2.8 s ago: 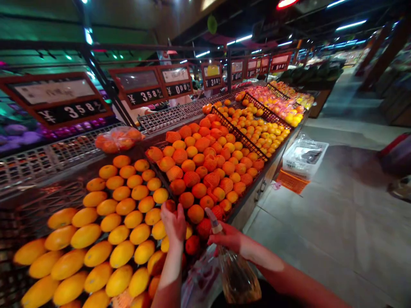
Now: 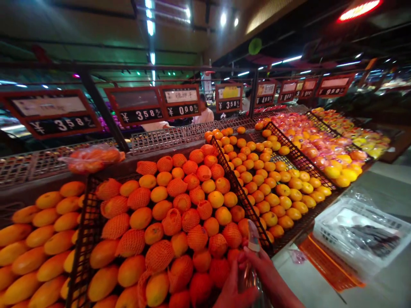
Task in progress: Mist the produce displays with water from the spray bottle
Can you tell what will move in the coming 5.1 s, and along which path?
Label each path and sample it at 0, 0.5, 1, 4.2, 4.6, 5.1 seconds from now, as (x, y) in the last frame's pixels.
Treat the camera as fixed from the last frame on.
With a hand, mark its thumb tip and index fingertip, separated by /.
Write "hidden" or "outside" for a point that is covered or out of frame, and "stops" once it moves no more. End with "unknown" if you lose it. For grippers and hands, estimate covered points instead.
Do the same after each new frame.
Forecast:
clear spray bottle: (254, 278) (229, 268) outside outside outside (356, 244)
right hand: (242, 245)/(241, 249) (222, 245)/(224, 249) outside (316, 288)/(293, 260) outside/(336, 267) unknown

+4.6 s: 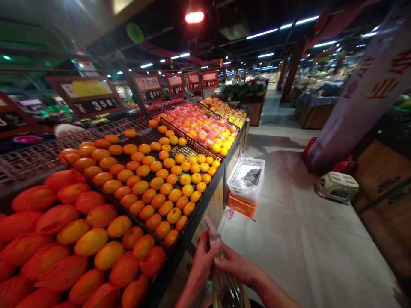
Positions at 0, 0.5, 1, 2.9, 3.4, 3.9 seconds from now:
clear spray bottle: (225, 275) (217, 208) (195, 182) (215, 171) (196, 191) (207, 174)
left hand: (217, 243)/(216, 237) (221, 210)/(220, 208) unknown

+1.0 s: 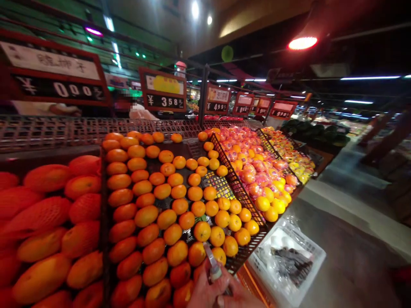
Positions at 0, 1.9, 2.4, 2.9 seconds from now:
clear spray bottle: (218, 281) (261, 275) outside (244, 268)
right hand: outside/(203, 265) (253, 250)/(234, 237) outside/(173, 288) (236, 242)/(221, 228)

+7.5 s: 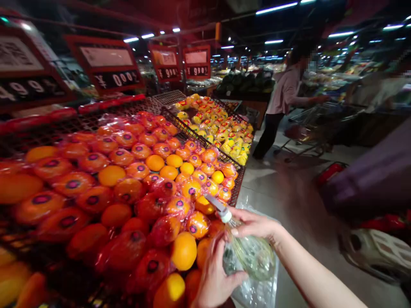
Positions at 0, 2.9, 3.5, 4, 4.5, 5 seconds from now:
clear spray bottle: (247, 246) hidden (293, 145) (265, 141) (260, 160) (260, 152)

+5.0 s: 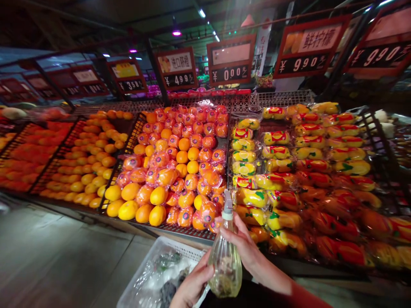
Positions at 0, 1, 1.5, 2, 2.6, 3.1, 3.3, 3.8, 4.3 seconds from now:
clear spray bottle: (225, 254) (230, 245) (307, 286) (258, 266) (309, 296) outside outside outside outside
right hand: (220, 228)/(221, 214) (224, 239)/(226, 221) (310, 247)/(296, 235) (246, 237)/(242, 227) (314, 260)/(295, 247) outside/(385, 298) outside/(398, 298) outside outside

